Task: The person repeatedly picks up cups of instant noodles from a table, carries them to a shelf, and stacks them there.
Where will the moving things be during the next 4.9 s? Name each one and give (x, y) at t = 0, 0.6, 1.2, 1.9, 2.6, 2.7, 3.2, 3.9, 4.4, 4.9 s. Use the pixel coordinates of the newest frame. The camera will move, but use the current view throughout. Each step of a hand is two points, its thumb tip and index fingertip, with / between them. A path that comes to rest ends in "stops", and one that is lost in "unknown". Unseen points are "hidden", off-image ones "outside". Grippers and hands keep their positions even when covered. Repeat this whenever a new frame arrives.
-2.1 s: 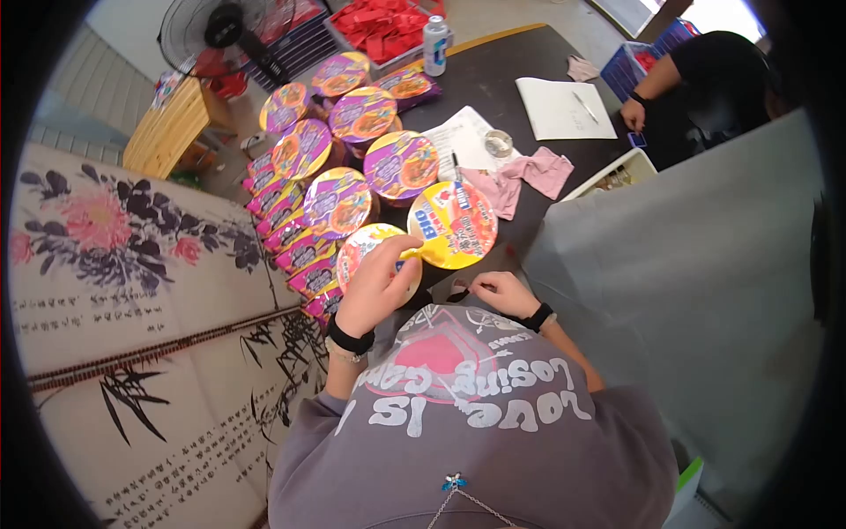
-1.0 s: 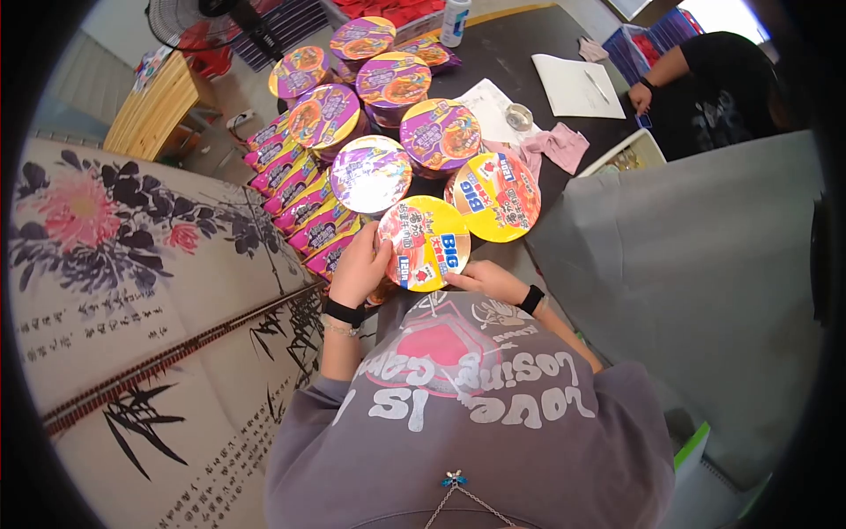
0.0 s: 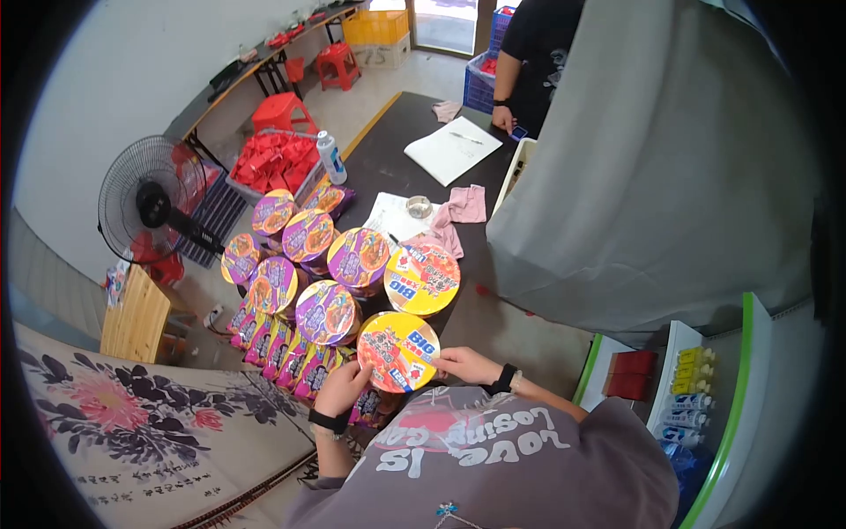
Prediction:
yellow BIG instant noodle cup: (398, 352) (545, 383) (699, 404) (755, 432) (758, 434) (755, 439) (749, 454) (731, 489) (719, 510) (716, 514)
left hand: (372, 368)/(365, 377) (526, 389)/(510, 388) (694, 385)/(685, 384) (761, 408)/(759, 408) (745, 420)/(748, 424) (744, 421)/(747, 425) (742, 420)/(745, 425) (739, 425)/(742, 431) stops
right hand: (435, 360)/(437, 370) (557, 402)/(548, 409) (690, 432)/(682, 430) (748, 451)/(744, 453) (760, 430)/(765, 430) (756, 437)/(762, 436) (765, 442)/(763, 443) (742, 480)/(747, 479) unknown

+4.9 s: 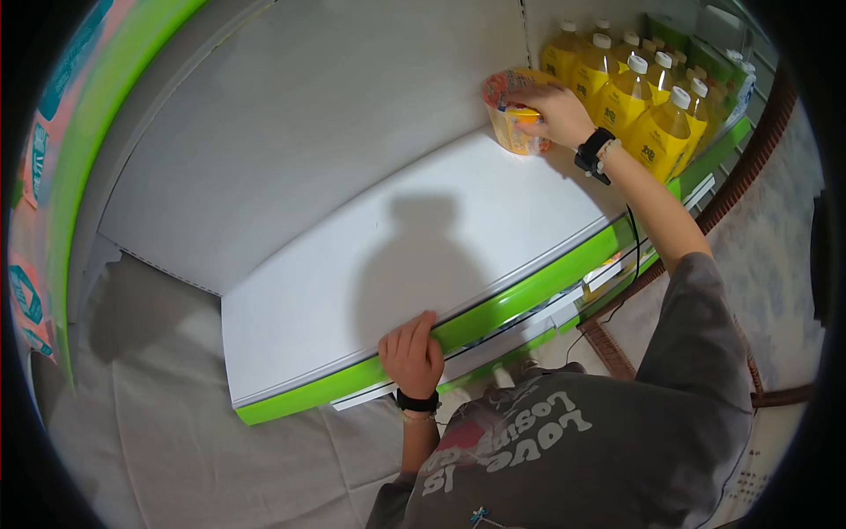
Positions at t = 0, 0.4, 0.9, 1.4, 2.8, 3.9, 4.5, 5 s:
yellow BIG instant noodle cup: (521, 112) (516, 110) (545, 112) (545, 112) (545, 112) (545, 112) (545, 112) hidden
left hand: (425, 337)/(431, 315) (428, 343)/(430, 320) (428, 353)/(430, 331) (437, 352)/(440, 331) (524, 411)/(498, 403) outside outside outside
right hand: (525, 126)/(515, 102) (523, 129)/(507, 96) (487, 342)/(461, 299) (481, 356)/(464, 335) (525, 368)/(504, 365) (553, 368)/(534, 372) (525, 303)/(524, 285) (440, 391)/(430, 377)

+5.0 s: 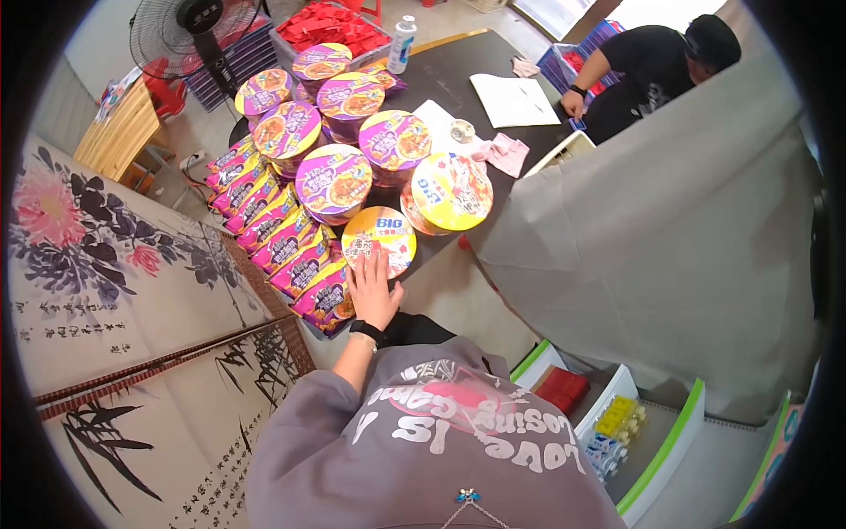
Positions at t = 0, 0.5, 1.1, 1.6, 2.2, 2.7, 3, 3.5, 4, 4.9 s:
left hand: (396, 284)/(384, 254) (390, 284)/(383, 253) (398, 289)/(387, 260) (391, 281)/(385, 259) (384, 269)/(384, 255) (387, 279)/(386, 263) (390, 283)/(388, 265) (386, 277)/(387, 259) (385, 275)/(389, 257) (442, 260)/(424, 223)
right hand: (620, 441)/(622, 442) (587, 332)/(585, 334) (478, 189)/(470, 176) (486, 197)/(481, 182) (484, 192)/(484, 188) (479, 195)/(481, 188) (484, 205)/(486, 199) (487, 209)/(492, 206) (490, 224)/(502, 217) (475, 237)/(463, 247)

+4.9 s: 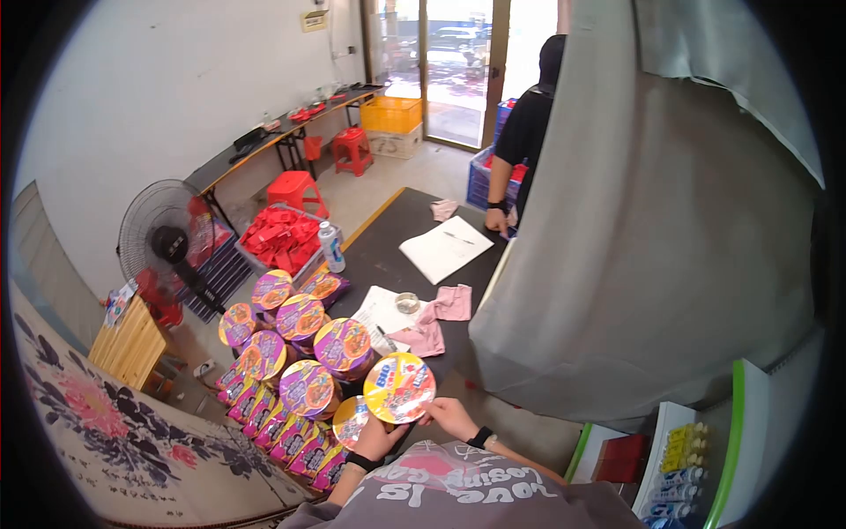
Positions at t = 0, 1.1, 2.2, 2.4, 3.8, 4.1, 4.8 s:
yellow BIG instant noodle cup: (399, 387) (449, 433) (670, 508) outside hidden hidden hidden
left hand: (406, 429)/(385, 406) (443, 468)/(420, 432) (647, 518)/(671, 494) outside/(688, 521) unknown
right hand: (424, 404)/(420, 413) (467, 454)/(462, 465) outside outside unknown

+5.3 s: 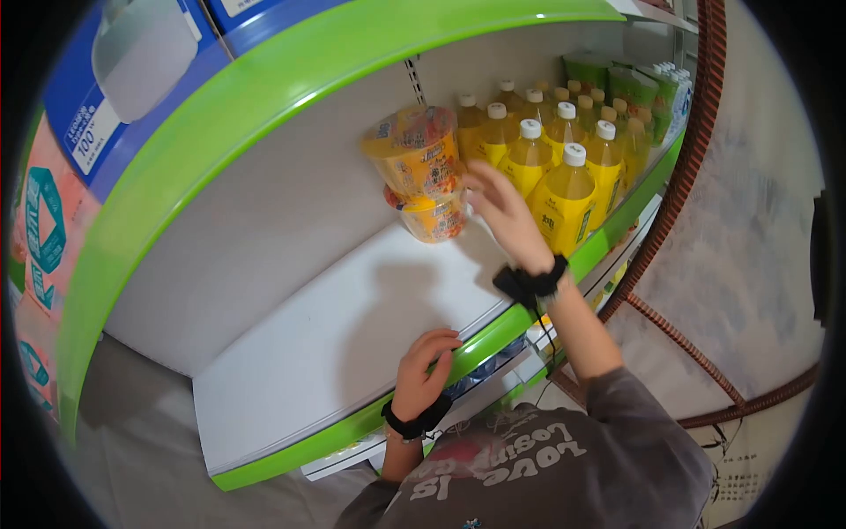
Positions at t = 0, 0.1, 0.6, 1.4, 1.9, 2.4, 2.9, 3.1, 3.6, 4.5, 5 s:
left hand: (450, 352)/(458, 344) (449, 355)/(457, 346) (463, 446)/(467, 436) outside outside unknown
right hand: (474, 200)/(471, 169) (487, 254)/(479, 227) (541, 399)/(533, 402) (508, 521)/(502, 523) outside outside outside outside outside outside outside

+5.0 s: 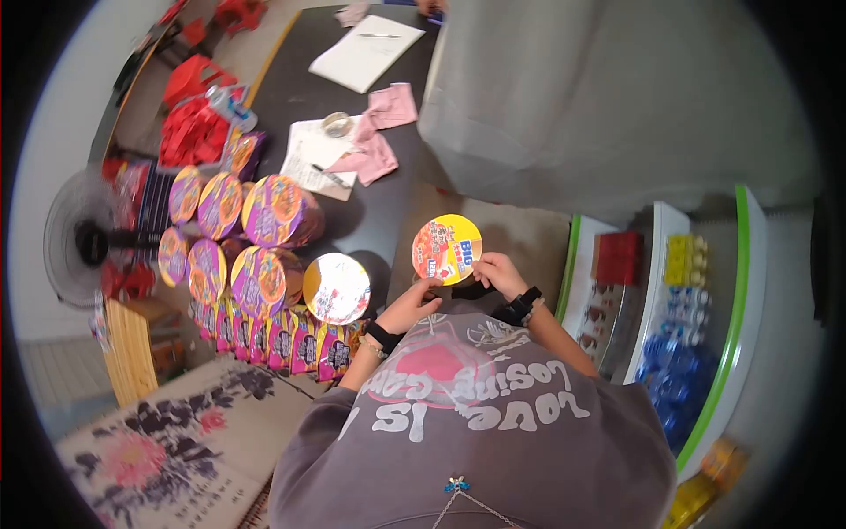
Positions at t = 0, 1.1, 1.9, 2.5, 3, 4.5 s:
yellow BIG instant noodle cup: (447, 250) (681, 340) (751, 416) (747, 425) (741, 432) (727, 453)
left hand: (439, 303)/(441, 287) (629, 362)/(652, 350) (731, 397)/(741, 402) (727, 409)/(735, 418) (727, 417)/(727, 426) (712, 439)/(724, 436)
right hand: (475, 263)/(474, 271) (671, 370)/(669, 374) (731, 425)/(728, 422) (729, 437)/(727, 434) (722, 446)/(722, 446) (703, 467)/(699, 464)

